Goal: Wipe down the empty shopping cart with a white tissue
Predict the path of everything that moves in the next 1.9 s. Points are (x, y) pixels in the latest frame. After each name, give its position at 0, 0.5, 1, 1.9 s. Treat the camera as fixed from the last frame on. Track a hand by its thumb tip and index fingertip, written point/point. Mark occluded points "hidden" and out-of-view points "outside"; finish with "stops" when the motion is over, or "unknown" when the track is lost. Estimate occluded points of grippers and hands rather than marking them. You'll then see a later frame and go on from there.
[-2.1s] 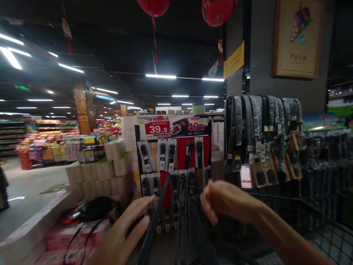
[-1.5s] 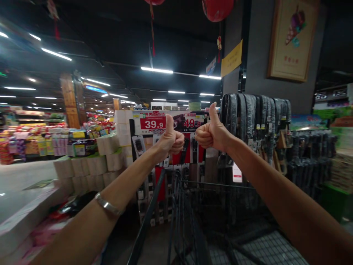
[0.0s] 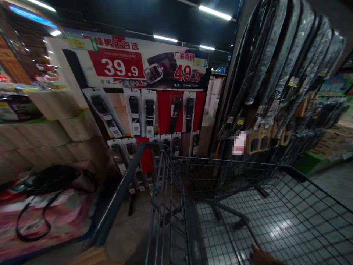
white tissue: hidden hidden (190, 212) outside

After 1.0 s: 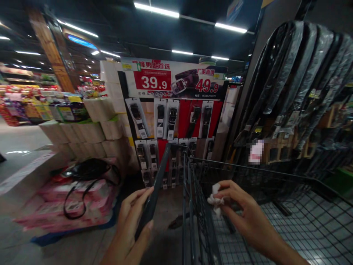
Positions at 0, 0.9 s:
white tissue: (216, 199) (178, 231)
black wire shopping cart: (243, 206) (239, 216)
left hand: (150, 221)/(151, 193) (150, 224)/(158, 203)
right hand: (220, 205)/(213, 204) (185, 241)/(171, 247)

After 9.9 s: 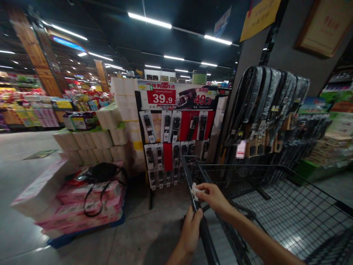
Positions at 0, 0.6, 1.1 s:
white tissue: (195, 191) (184, 159) (189, 177)
black wire shopping cart: (265, 210) (255, 203) (260, 215)
left hand: (202, 207)/(202, 202) (201, 215)/(199, 211) (201, 213)/(203, 211)
right hand: (194, 194)/(193, 192) (185, 160)/(182, 159) (194, 179)/(187, 179)

